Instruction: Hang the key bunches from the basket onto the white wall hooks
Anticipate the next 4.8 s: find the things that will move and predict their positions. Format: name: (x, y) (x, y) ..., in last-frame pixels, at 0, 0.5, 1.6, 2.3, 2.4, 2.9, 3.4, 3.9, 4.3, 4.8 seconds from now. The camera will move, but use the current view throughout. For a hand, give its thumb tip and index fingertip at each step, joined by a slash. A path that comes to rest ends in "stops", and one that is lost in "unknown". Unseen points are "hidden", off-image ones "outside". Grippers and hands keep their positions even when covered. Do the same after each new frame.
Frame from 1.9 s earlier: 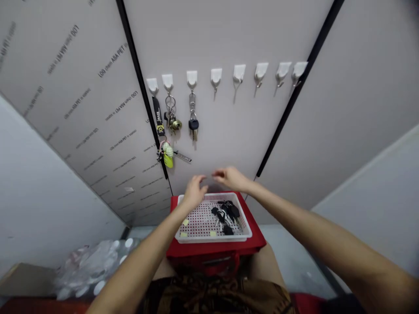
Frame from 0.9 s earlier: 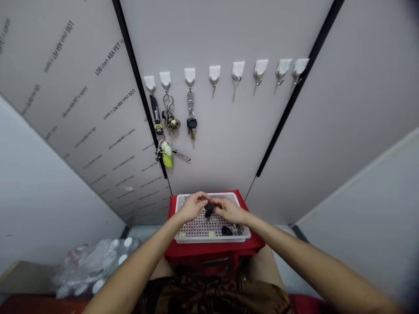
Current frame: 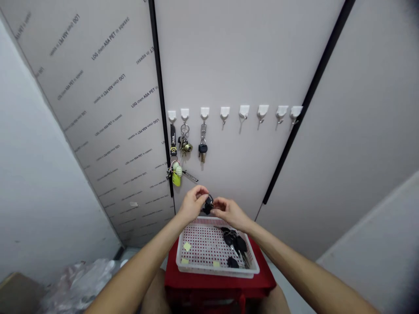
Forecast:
black-headed key bunch: (208, 204) (210, 202) (219, 130) (222, 133) stops
black-headed key bunch: hidden hidden hidden (230, 238) (231, 237) (219, 220) (222, 200) (244, 137) (240, 134) (241, 138)
left hand: (207, 196)/(207, 195) (210, 196)/(210, 195) (219, 141)/(216, 133) (225, 230)/(231, 224) (226, 232)/(232, 227) (222, 216)/(223, 219) (222, 197)/(225, 198) (242, 143)/(247, 129) (244, 144)/(246, 131) (224, 243)/(228, 235)
right hand: (212, 211)/(210, 209) (213, 202)/(215, 203) (225, 123)/(226, 125) (238, 233)/(235, 230) (236, 232)/(234, 230) (225, 225)/(219, 222) (225, 197)/(223, 200) (252, 122)/(252, 128) (249, 121)/(246, 127) (239, 243)/(235, 239)

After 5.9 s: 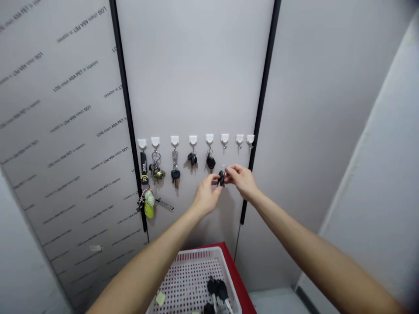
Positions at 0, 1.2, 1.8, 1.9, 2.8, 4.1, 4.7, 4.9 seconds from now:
black-headed key bunch: (222, 177) (223, 161) stops
black-headed key bunch: (218, 290) (213, 285) (209, 277) (207, 277) (206, 265) (237, 161) stops
black-headed key bunch: (209, 309) (209, 309) (209, 309) (209, 309) (209, 309) (209, 309) (205, 300) (203, 279)
left hand: (220, 189)/(221, 179) (210, 294)/(211, 283) (200, 264)/(207, 267) (200, 273)/(204, 267) (204, 258)/(206, 247) (209, 242)/(214, 233) (200, 305)/(207, 302) (199, 282)/(203, 277)
right hand: (226, 169)/(226, 172) (221, 295)/(212, 283) (216, 272)/(210, 271) (216, 281)/(212, 280) (209, 262)/(201, 262) (245, 156)/(242, 154) outside/(212, 309) (209, 284)/(203, 284)

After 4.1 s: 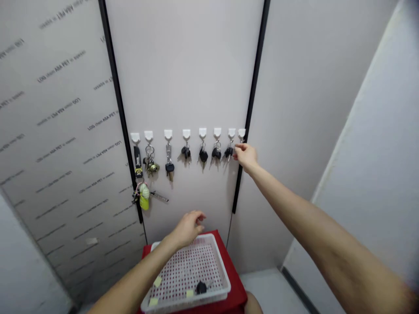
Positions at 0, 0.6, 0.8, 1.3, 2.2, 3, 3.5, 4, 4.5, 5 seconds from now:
key bunch with black strap and neon yellow tag: (143, 191) (143, 191) (143, 191) (143, 191) (143, 191) (143, 191) (143, 191) (143, 191) (141, 178) (151, 187)
black-headed key bunch: (201, 288) (198, 277) (196, 259) (203, 226) (245, 150) (240, 148) stops
left hand: (201, 227)/(206, 220) (193, 282)/(199, 279) (192, 262)/(196, 258) (202, 231)/(203, 227) (226, 188)/(226, 186) (177, 182)/(157, 158) (168, 174)/(149, 144) (166, 190)/(151, 167) (150, 185)/(139, 169) (152, 164)/(150, 166)
right hand: (236, 148)/(234, 146) (207, 288)/(204, 284) (201, 263)/(196, 264) (207, 226)/(204, 228) (249, 144)/(251, 147) (216, 176)/(225, 148) (176, 178)/(178, 143) unknown

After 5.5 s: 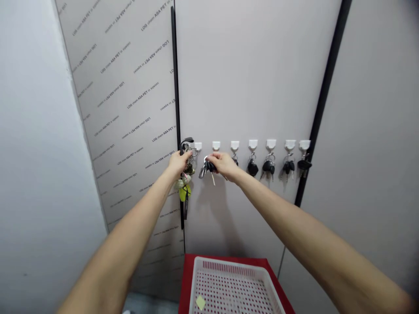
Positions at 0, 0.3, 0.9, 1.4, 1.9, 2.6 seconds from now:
key bunch with black strap and neon yellow tag: (184, 181) (180, 189) (178, 184) (212, 272) (214, 280) (226, 274)
key bunch with brass ornament: (192, 167) (192, 172) (190, 174) (228, 271) (233, 278) (241, 289)
key bunch with metal clip: (209, 167) (200, 175) (197, 176) (239, 284) hidden hidden
black-headed key bunch: (253, 168) (253, 168) (253, 168) (253, 168) (253, 168) (258, 161)
left hand: (194, 153)/(188, 158) (197, 158)/(192, 162) (180, 145)/(185, 152) (210, 221)/(215, 231) (204, 270)/(211, 260) (237, 161)/(235, 161)
right hand: (207, 156)/(206, 160) (193, 163)/(194, 168) (190, 162)/(192, 170) (228, 260)/(234, 273) unknown

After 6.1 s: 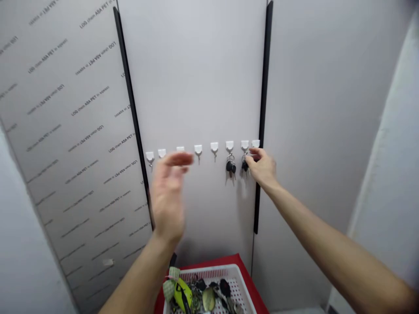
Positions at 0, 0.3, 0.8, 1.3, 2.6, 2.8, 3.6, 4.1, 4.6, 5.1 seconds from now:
black-headed key bunch: (230, 167) (232, 168) (245, 153) (256, 160) (269, 140) (265, 137) (260, 166) (233, 191) (223, 269) (217, 295)
black-headed key bunch: (245, 165) (246, 165) (253, 148) (261, 157) (271, 134) (273, 130) (270, 164) (271, 155) (232, 254) (225, 292)
black-headed key bunch: (256, 160) (256, 160) hidden hidden hidden (268, 141) (264, 160) (273, 144) (223, 243) (221, 286)
left hand: (194, 169)/(199, 163) (234, 174)/(229, 171) (237, 150)/(240, 153) (260, 163)/(262, 165) (272, 139)/(274, 140) (270, 134)/(270, 136) (260, 171)/(262, 171) (233, 189)/(236, 190) (220, 262)/(223, 263) (217, 286)/(219, 289)
right hand: (249, 153)/(251, 147) (245, 166)/(248, 161) (255, 145)/(248, 144) (260, 156)/(255, 154) unknown

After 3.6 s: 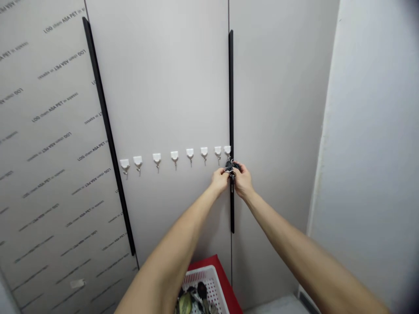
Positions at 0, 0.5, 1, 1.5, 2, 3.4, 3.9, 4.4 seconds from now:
key bunch with black strap and neon yellow tag: (154, 298) (154, 298) (154, 298) (154, 298) (154, 298) (151, 302) (150, 302) outside
black-headed key bunch: (228, 169) (203, 194) (196, 269) (189, 297) hidden hidden hidden hidden
black-headed key bunch: (236, 167) (236, 159) (206, 253) (199, 291) hidden hidden hidden hidden
black-headed key bunch: (231, 163) (237, 149) (196, 244) (193, 288) hidden hidden hidden hidden
left hand: (229, 173)/(230, 174) (204, 191)/(207, 192) (194, 264)/(197, 264) (190, 288)/(193, 290) (139, 202)/(147, 225) (142, 292)/(150, 281) (137, 278)/(142, 279) (142, 284)/(142, 283)
right hand: (231, 168)/(232, 163) (232, 160)/(229, 155) (204, 259)/(197, 255) (196, 290)/(200, 294) (165, 196)/(163, 221) (164, 311)/(156, 309) (154, 291)/(149, 293) (158, 303)/(154, 312)

